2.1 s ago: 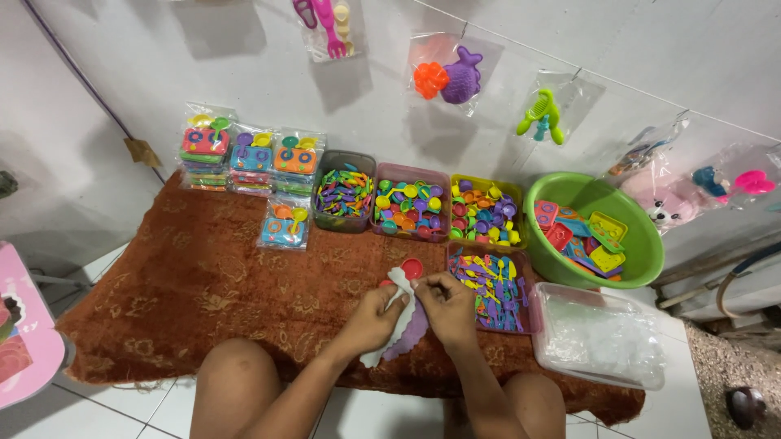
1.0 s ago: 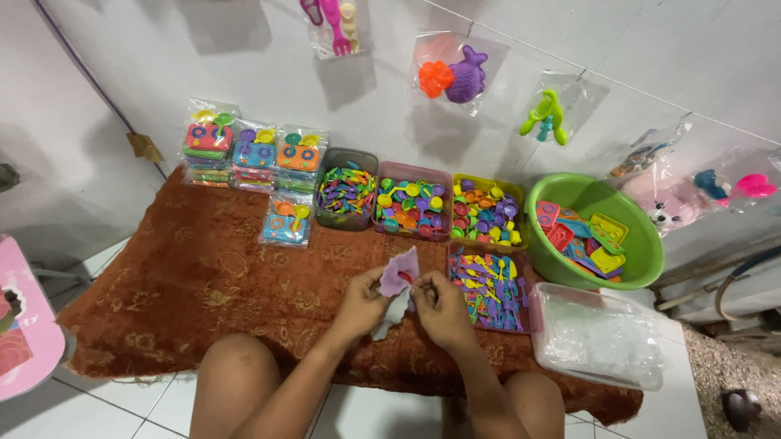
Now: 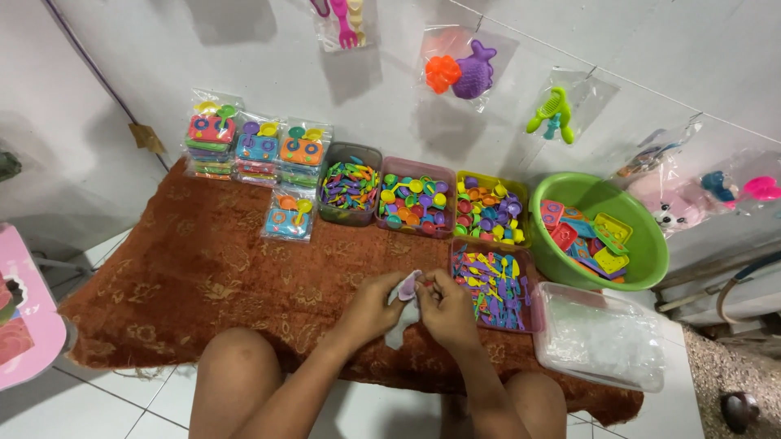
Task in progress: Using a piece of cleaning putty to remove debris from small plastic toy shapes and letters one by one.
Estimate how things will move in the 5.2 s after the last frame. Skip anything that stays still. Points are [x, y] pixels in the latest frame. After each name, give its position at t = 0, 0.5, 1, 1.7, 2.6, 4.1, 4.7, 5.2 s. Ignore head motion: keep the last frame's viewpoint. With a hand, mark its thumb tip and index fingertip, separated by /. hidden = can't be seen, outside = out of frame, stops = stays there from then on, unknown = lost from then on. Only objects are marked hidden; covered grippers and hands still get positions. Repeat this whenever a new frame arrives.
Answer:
purple and white cleaning cloth: [405, 302] [407, 291] [405, 284] [301, 223] [249, 216] [391, 237] [403, 239] [404, 247]
small purple toy utensil: hidden hidden hidden hidden hidden [397, 238] [414, 235] hidden
left hand: [402, 300]/[418, 285] [402, 295]/[413, 276] [388, 296]/[410, 277] [235, 214]/[254, 207] [236, 204]/[255, 217] [381, 216]/[394, 224] [386, 218]/[411, 214] [388, 227]/[412, 227]
right hand: [418, 290]/[416, 287] [423, 280]/[419, 277] [412, 281]/[412, 280] [430, 283]/[425, 284] [351, 191]/[347, 186] [402, 248]/[398, 244] [422, 241]/[417, 227] [422, 245]/[414, 231]

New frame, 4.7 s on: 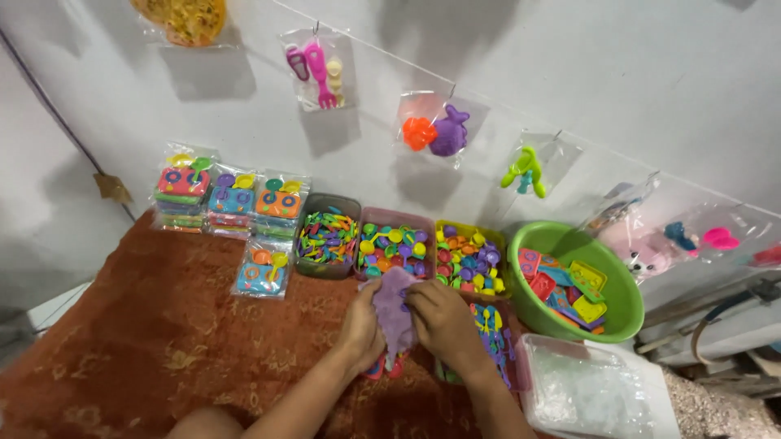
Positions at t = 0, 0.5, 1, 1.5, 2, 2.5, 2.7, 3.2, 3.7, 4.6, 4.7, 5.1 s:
small purple toy utensil: [404, 306] hidden hidden hidden [390, 318] [391, 316] [391, 315] [392, 314] [388, 307] hidden hidden hidden
left hand: [376, 285]/[400, 282] [377, 295]/[402, 294] [375, 296]/[394, 297] [370, 300]/[390, 298] [372, 299]/[397, 302] [371, 299]/[394, 300] [370, 299]/[392, 302] [373, 294]/[387, 294] [373, 295]/[390, 297] [380, 299]/[394, 301] [382, 301]/[396, 302] [380, 293]/[397, 294]
right hand: [412, 312]/[407, 299] [412, 316]/[404, 302] [411, 326]/[398, 308] [396, 334]/[387, 318] [395, 332]/[388, 315] [408, 311]/[406, 299] [395, 325]/[390, 308] [397, 315]/[389, 310] [398, 313]/[392, 311] [403, 311]/[396, 309] stops

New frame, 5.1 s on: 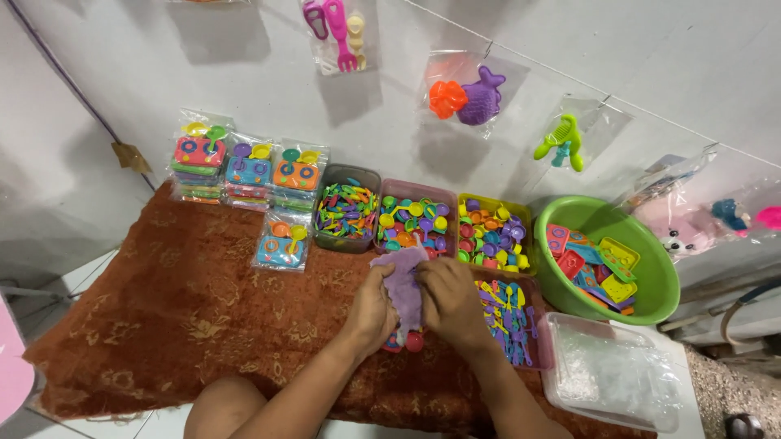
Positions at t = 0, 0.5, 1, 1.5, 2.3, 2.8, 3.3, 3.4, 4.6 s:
purple and white cleaning cloth: [403, 285] [409, 302] [404, 302] [404, 293] [403, 290] [403, 292] [398, 294] [401, 292] [400, 286]
left hand: [397, 259]/[413, 260] [401, 274]/[425, 272] [404, 256]/[399, 257] [396, 264]/[407, 261] [388, 264]/[401, 264] [384, 267]/[395, 269] [399, 254]/[401, 264] [386, 264]/[398, 266] [382, 274]/[398, 266]
right hand: [419, 279]/[416, 280] [414, 295]/[409, 282] [414, 283]/[408, 281] [422, 275]/[416, 273] [423, 277]/[418, 275] [421, 280]/[416, 280] [410, 288]/[408, 288] [404, 290]/[401, 289] [415, 288]/[410, 274]

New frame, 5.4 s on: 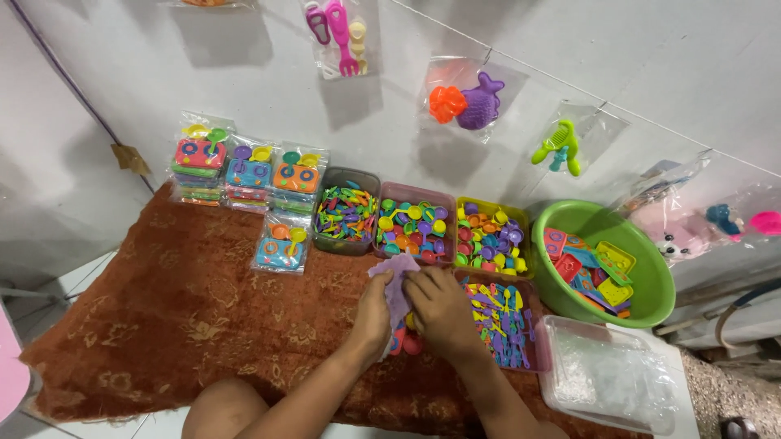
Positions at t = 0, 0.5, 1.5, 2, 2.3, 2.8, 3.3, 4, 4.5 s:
left hand: [382, 279]/[399, 273] [378, 281]/[395, 273] [379, 275]/[404, 271] [382, 276]/[407, 271] [381, 278]/[404, 268] [382, 273]/[409, 270] [387, 263]/[405, 263] [372, 270]/[398, 268] [378, 274]/[401, 266]
right hand: [406, 306]/[402, 279] [406, 302]/[399, 278] [416, 292]/[408, 275] [418, 292]/[409, 275] [405, 309]/[398, 289] [406, 300]/[399, 281] [416, 290]/[403, 280] [410, 304]/[397, 285] [400, 302]/[393, 287]

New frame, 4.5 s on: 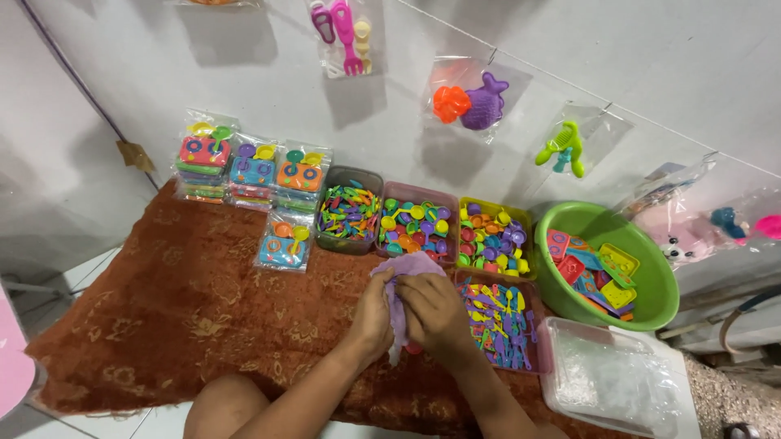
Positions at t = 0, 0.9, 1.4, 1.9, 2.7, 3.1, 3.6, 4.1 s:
purple and white cleaning cloth: [399, 290] [400, 287] [398, 284] [396, 281] [311, 238] [276, 220] [260, 220] [256, 222]
left hand: [382, 273]/[405, 266] [386, 263]/[396, 263] [387, 262]/[400, 263] [380, 267]/[400, 264] [277, 218]/[294, 210] [238, 217]/[258, 199] [219, 215]/[238, 199] [212, 217]/[230, 203]
right hand: [404, 301]/[398, 287] [404, 292]/[396, 293] [403, 293]/[396, 293] [405, 300]/[396, 287] [406, 304]/[404, 301] [371, 299]/[372, 295] [345, 212]/[343, 210] [358, 207]/[365, 197]

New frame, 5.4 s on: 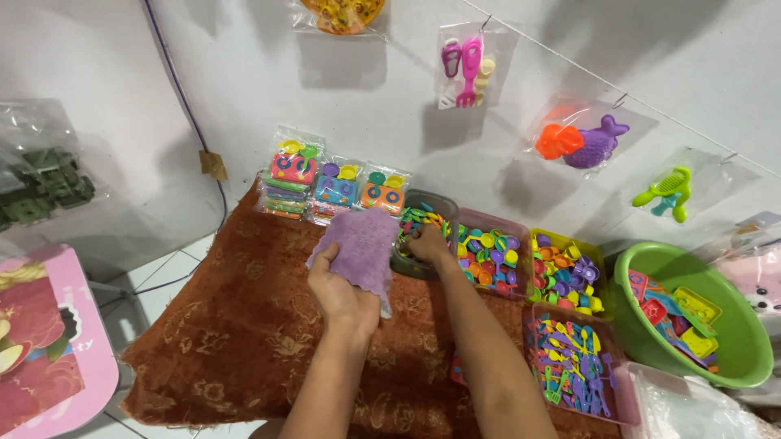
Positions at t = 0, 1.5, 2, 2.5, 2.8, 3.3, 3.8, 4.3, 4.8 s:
purple and white cleaning cloth: [361, 250] [444, 300] [475, 311] [477, 316] [478, 319] [468, 314] [471, 314] [475, 313] [478, 313]
small yellow toy utensil: hidden [458, 290] [494, 311] [493, 322] [501, 316] [486, 324] [486, 323] [493, 320] [499, 313]
left hand: [334, 241]/[337, 233] [424, 268]/[435, 266] [458, 292]/[472, 289] [466, 304]/[483, 301] [465, 303]/[483, 299] [457, 303]/[472, 297] [456, 304]/[467, 296] [460, 300]/[480, 297] [465, 300]/[484, 296]
right hand: [410, 242]/[412, 246] [468, 276]/[471, 269] [505, 325]/[497, 315] [497, 340]/[493, 325] [505, 332]/[502, 317] [489, 341]/[487, 326] [490, 343]/[485, 324] [498, 333]/[495, 321] [502, 333]/[499, 313]

